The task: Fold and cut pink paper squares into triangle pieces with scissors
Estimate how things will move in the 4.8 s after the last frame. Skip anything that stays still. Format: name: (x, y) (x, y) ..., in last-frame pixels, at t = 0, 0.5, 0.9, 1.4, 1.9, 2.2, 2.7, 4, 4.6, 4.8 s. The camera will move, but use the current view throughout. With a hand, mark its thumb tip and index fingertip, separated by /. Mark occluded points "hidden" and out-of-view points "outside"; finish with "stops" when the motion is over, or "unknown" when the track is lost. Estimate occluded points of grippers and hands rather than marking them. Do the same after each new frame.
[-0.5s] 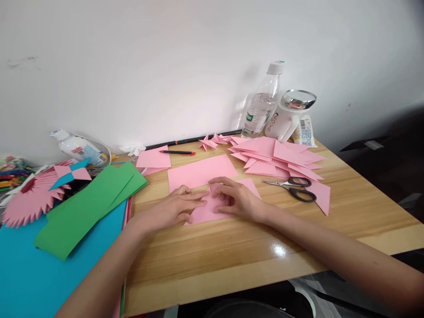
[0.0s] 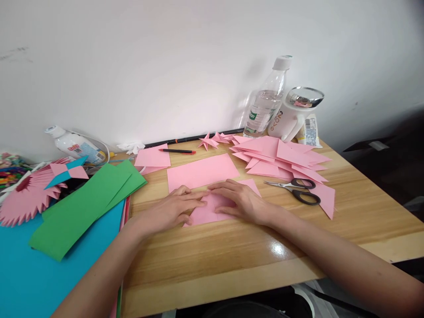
left hand: (190, 214)/(212, 210) (192, 215)/(214, 222) (189, 218)/(206, 214) (190, 216)/(189, 224) (182, 243)/(173, 248) (183, 242)/(176, 249) (180, 245)/(174, 255) (210, 212)/(215, 185) (209, 213)/(208, 175) (207, 212)/(212, 182)
right hand: (216, 211)/(208, 196) (213, 214)/(208, 195) (214, 214)/(207, 199) (213, 215)/(210, 201) (212, 214)/(204, 198) (212, 213)/(202, 199) (224, 203)/(220, 186) (232, 213)/(233, 210) (228, 191)/(219, 187) (231, 198)/(220, 193)

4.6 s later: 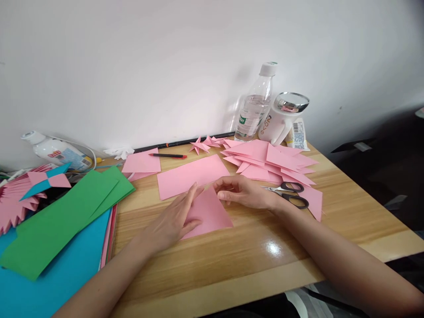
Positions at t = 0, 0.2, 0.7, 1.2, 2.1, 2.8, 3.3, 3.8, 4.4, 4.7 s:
left hand: (199, 221)/(197, 182) (197, 220)/(202, 189) (197, 219)/(216, 214) (204, 221)/(215, 215) (205, 221)/(210, 224) (206, 222)/(208, 225) stops
right hand: (218, 199)/(209, 195) (220, 206)/(210, 200) (221, 219)/(217, 216) (218, 219)/(210, 207) (219, 224)/(209, 215) (220, 225)/(212, 218) (220, 225)/(211, 219) (222, 219)/(211, 216) (227, 218)/(216, 214) (227, 218)/(216, 215)

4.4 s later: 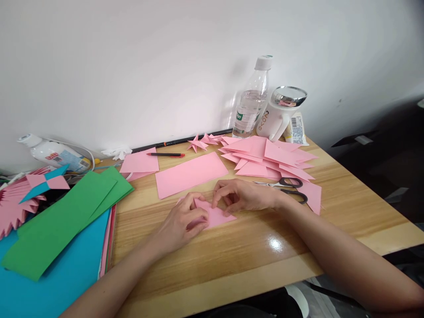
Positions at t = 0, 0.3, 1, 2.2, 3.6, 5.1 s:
pink paper sheet: (207, 215) (208, 214) (208, 215) (209, 214) (197, 214) (198, 215)
right hand: (225, 215)/(214, 212) (225, 216)/(214, 212) (228, 217)/(219, 215) (228, 218)/(227, 218) (251, 215)/(248, 221) (241, 217)/(238, 221)

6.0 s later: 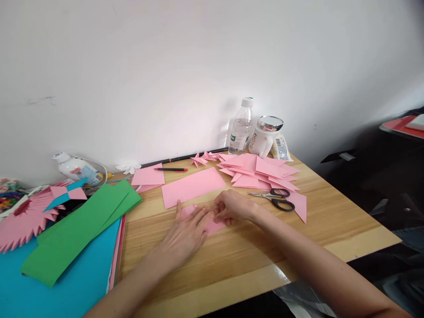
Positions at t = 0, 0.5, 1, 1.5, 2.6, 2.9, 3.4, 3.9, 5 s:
pink paper sheet: (200, 222) (202, 222) (196, 229) (222, 167) (258, 171) stops
pink paper sheet: (193, 187) (193, 187) (193, 185) (193, 187) (196, 201) (194, 203) (199, 211) (200, 209) (207, 223)
left hand: (207, 230)/(213, 216) (204, 229)/(208, 200) (177, 202)/(177, 188) (169, 200)/(174, 196) (192, 229)/(188, 231) (184, 230)/(184, 226) (168, 195)/(167, 206) (179, 207)/(175, 210) (184, 208)/(182, 209)
right hand: (217, 222)/(219, 220) (218, 222)/(220, 221) (222, 219)/(221, 216) (247, 159)/(242, 157) (210, 206)/(209, 209) (204, 212)/(205, 213) (202, 225)/(198, 211) (201, 223)/(198, 207) (203, 210)/(195, 195)

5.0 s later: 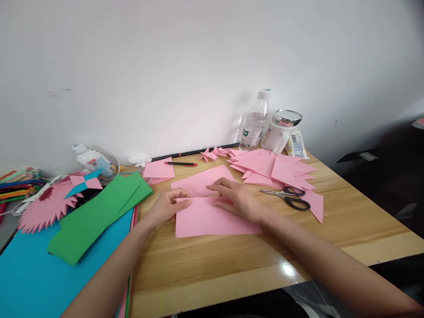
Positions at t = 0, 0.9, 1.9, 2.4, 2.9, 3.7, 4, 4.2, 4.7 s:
left hand: (194, 201)/(192, 201) (202, 219)/(209, 205) (207, 227)/(209, 208) (213, 234)/(209, 208) (204, 236)/(195, 229) (195, 239)/(190, 239) (195, 238)/(192, 240) (194, 239)/(193, 241) (192, 241)/(192, 241)
right hand: (213, 203)/(205, 189) (220, 202)/(213, 198) (211, 217)/(210, 214) (209, 222)/(213, 222) (214, 222)/(215, 226) (210, 222)/(210, 225) stops

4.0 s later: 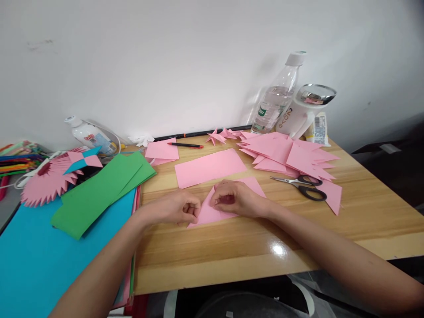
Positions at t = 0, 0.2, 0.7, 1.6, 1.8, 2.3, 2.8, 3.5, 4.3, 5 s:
left hand: (198, 221)/(195, 223) (197, 222)/(196, 223) (195, 224)/(195, 224) (196, 224)/(194, 223) (196, 224)/(194, 223) (197, 224)/(198, 223) (194, 222)/(204, 223) (193, 222)/(207, 227) (195, 222)/(210, 227) (194, 223)/(211, 226)

